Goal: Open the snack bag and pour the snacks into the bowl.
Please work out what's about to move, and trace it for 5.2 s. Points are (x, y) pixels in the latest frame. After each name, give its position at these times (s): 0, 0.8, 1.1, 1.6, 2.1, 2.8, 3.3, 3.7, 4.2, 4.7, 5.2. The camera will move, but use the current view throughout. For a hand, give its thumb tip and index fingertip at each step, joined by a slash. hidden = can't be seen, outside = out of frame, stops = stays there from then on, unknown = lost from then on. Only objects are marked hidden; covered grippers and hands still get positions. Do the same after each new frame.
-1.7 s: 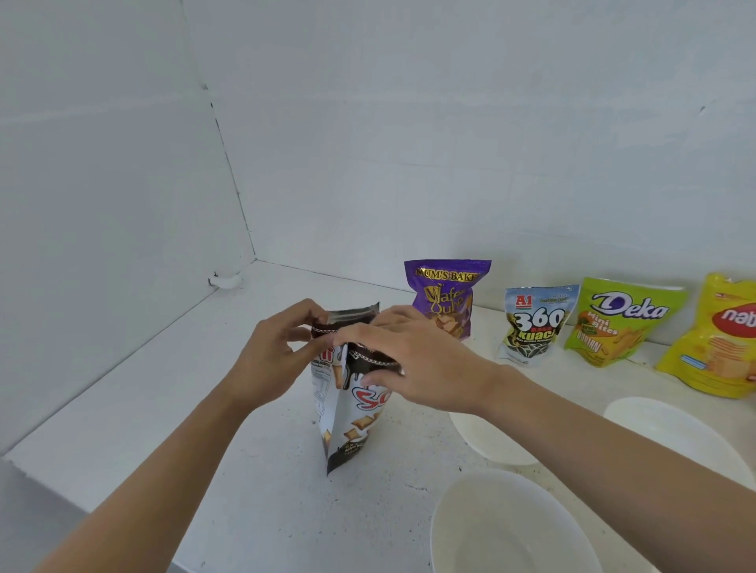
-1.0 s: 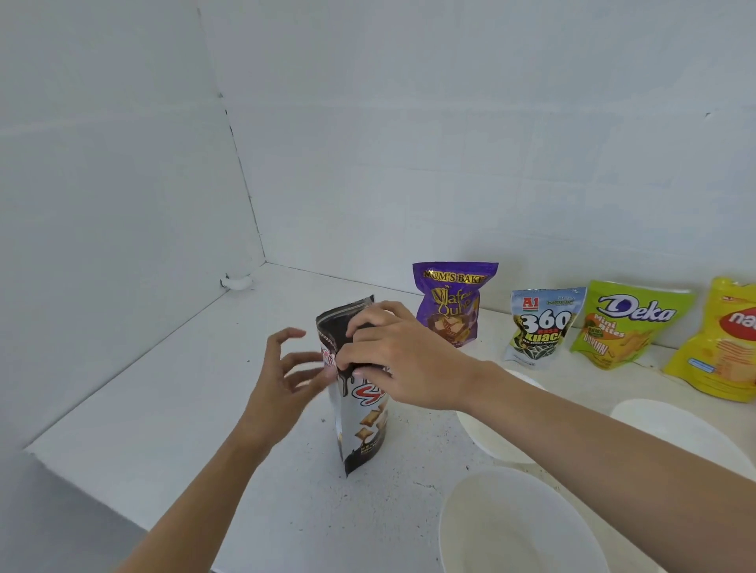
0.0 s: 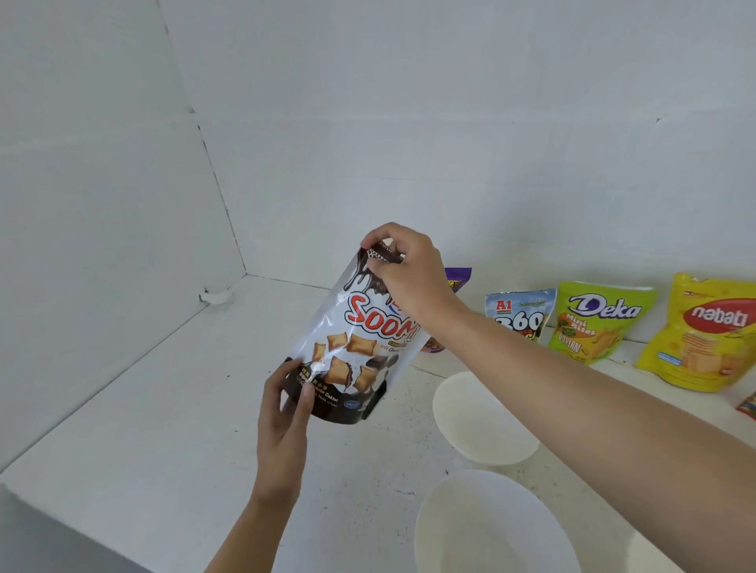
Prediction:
white and brown Soomi snack bag: (360, 337) (389, 317) (396, 328) (415, 344) (431, 329) (440, 323) (444, 325) (450, 347) (460, 323) (474, 308) (474, 319)
left hand: (308, 389)/(303, 362) (326, 328)/(320, 304) (342, 315)/(341, 289) (368, 317)/(367, 290) (387, 293)/(393, 269) (402, 283)/(405, 257) (419, 283)/(422, 254) (444, 301)/(452, 272) (450, 268)/(462, 243) (467, 262)/(490, 230) (473, 272)/(495, 243)
right hand: (376, 259)/(363, 248) (433, 266)/(432, 254) (453, 303)/(455, 295) (471, 334)/(478, 324) (487, 328)/(497, 321) (502, 325)/(513, 320) (508, 338)/(517, 335) (508, 366)/(515, 363) (520, 351)/(532, 343) (522, 345)/(538, 335) (512, 360)/(532, 351)

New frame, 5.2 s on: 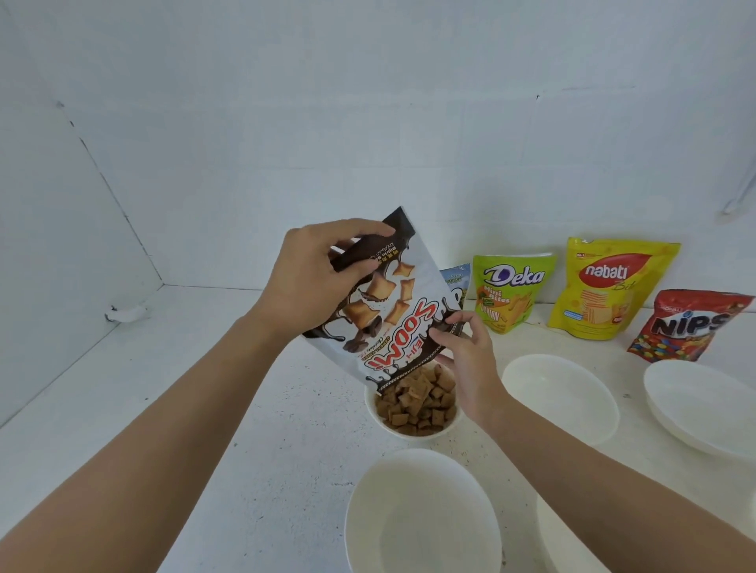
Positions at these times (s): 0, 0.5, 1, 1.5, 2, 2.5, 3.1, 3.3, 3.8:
white and brown Soomi snack bag: (384, 304) (398, 301) (399, 290) (375, 323) (357, 327) (224, 320) outside outside outside
left hand: (371, 257)/(386, 227) (372, 272)/(396, 229) (368, 254)/(387, 239) (313, 306)/(326, 291) (313, 354)/(306, 336) (193, 271)/(188, 220) unknown
right hand: (429, 338)/(446, 327) (435, 337)/(452, 325) (420, 317)/(465, 300) (420, 327)/(432, 315) (402, 280)/(408, 284) (233, 278)/(228, 275) outside outside outside

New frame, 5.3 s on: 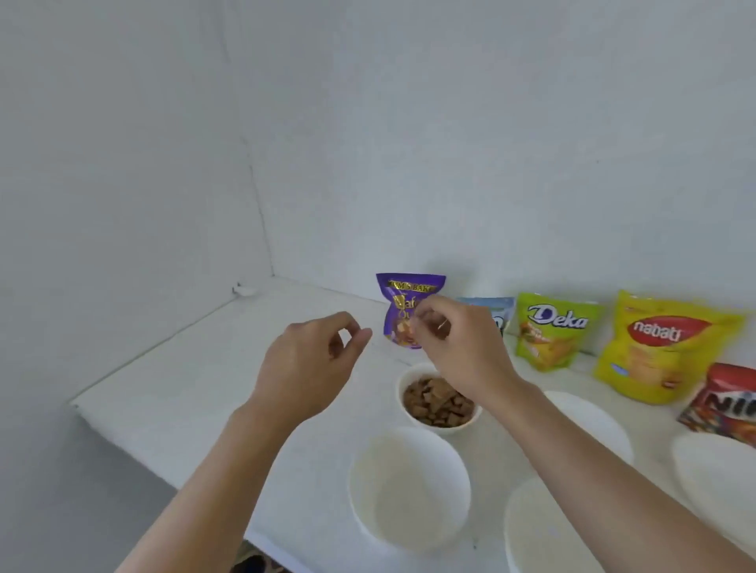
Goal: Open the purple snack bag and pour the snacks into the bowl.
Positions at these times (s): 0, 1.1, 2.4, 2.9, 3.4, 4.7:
purple wafer snack bag: (408, 307) (418, 330) (351, 388) (348, 390) (342, 391) (339, 394)
left hand: (366, 329)/(355, 342) (393, 278)/(391, 276) (319, 328)/(322, 337) (329, 325)/(331, 332) (334, 322)/(335, 336) (332, 329)/(337, 339)
right hand: (414, 320)/(415, 325) (421, 279)/(419, 277) (355, 329)/(346, 325) (352, 332)/(349, 327) (353, 329)/(348, 326) (348, 331)/(341, 333)

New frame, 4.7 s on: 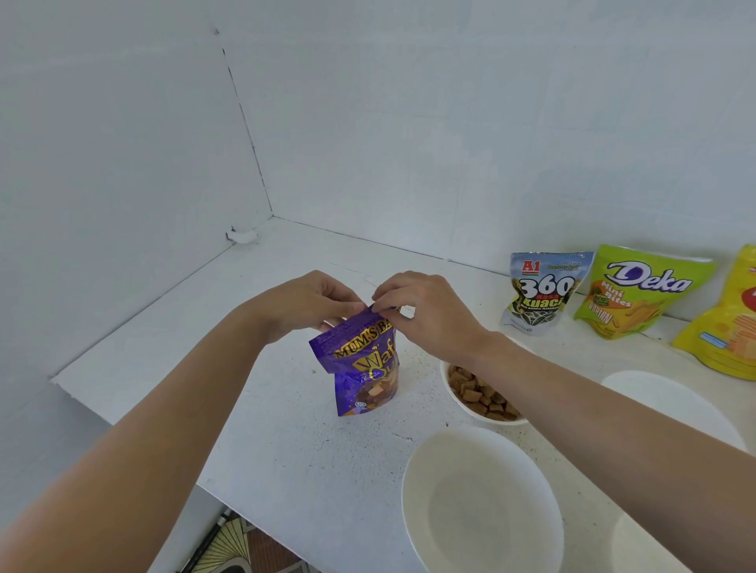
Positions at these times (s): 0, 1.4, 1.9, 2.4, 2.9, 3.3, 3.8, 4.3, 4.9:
purple wafer snack bag: (361, 363) (363, 365) (362, 367) (376, 371) (376, 374) (376, 375) (376, 376) (376, 369) (370, 358)
left hand: (362, 307)/(369, 320) (363, 308)/(369, 317) (363, 311)/(368, 319) (371, 329)/(375, 330) (367, 337)/(372, 336) (369, 330)/(375, 335) (376, 325)/(375, 338) (363, 327)/(364, 344) (346, 306)/(329, 317)
right hand: (383, 309)/(374, 313) (379, 306)/(369, 309) (379, 306)/(373, 310) (371, 304)/(377, 321) (372, 321)/(374, 327) (375, 320)/(374, 327) (370, 322)/(373, 329) (380, 314)/(384, 328) (390, 306)/(389, 302)

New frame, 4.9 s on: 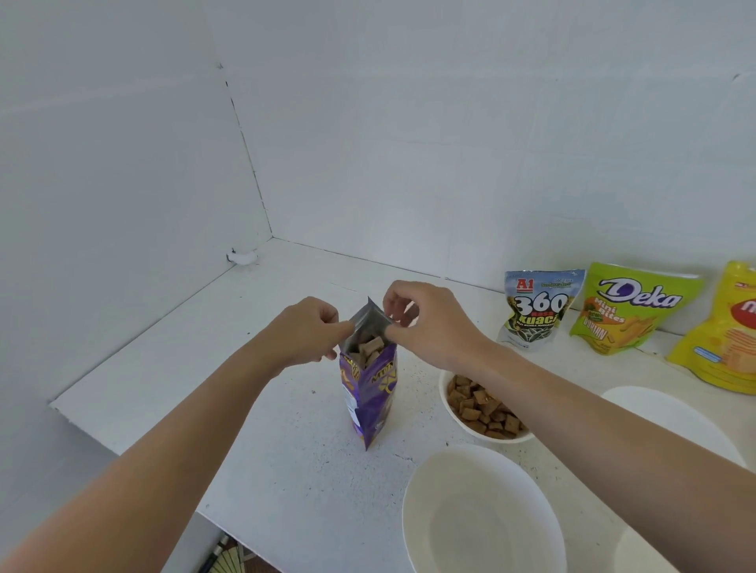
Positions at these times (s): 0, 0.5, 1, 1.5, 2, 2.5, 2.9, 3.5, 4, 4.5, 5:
purple wafer snack bag: (369, 378) (372, 387) (371, 382) (368, 380) (352, 390) (356, 390) (347, 382) (385, 445) (396, 453) (384, 470) (399, 492)
left hand: (345, 327)/(328, 338) (348, 344)/(356, 338) (346, 327)/(356, 330) (351, 315)/(354, 322) (325, 369)/(342, 364) (332, 384)/(341, 368) (306, 387)/(307, 370) (300, 451)/(300, 428) (311, 442)/(310, 416) (313, 431)/(317, 408) (349, 431)/(364, 413)
right hand: (387, 327)/(387, 322) (381, 363)/(380, 364) (386, 351)/(378, 353) (378, 359)/(352, 339) (339, 360)/(308, 349) (331, 333)/(311, 330) (342, 309)/(333, 301) (428, 352)/(438, 348) (458, 388)/(464, 371) (474, 439)/(481, 419) (488, 474)/(502, 466)

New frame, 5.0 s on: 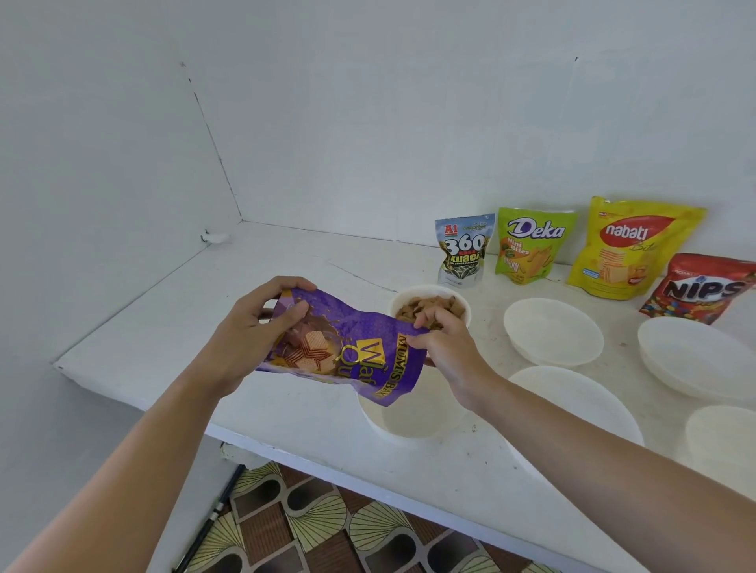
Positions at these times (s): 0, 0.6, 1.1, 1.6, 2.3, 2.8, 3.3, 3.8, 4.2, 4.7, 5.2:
purple wafer snack bag: (345, 346) (354, 338) (358, 327) (371, 340) (380, 332) (385, 326) (383, 322) (382, 332) (379, 329) (378, 319) (383, 318)
left hand: (305, 301)/(315, 289) (318, 282)/(329, 271) (322, 268)/(333, 257) (356, 275)/(364, 265) (379, 285)/(387, 259) (386, 272)/(397, 249) (377, 275)/(389, 251) (380, 279)/(392, 254) (384, 276)/(397, 252) (376, 289)/(383, 227) (376, 291)/(378, 236)
right hand: (410, 340)/(417, 329) (415, 339)/(419, 335) (419, 321)/(427, 316) (425, 351)/(433, 347) (419, 343)/(442, 344) (419, 336)/(424, 321) (430, 330)/(426, 324) (425, 342)/(421, 340) (423, 340)/(416, 335) (434, 329)/(428, 331) (431, 341)/(423, 338)

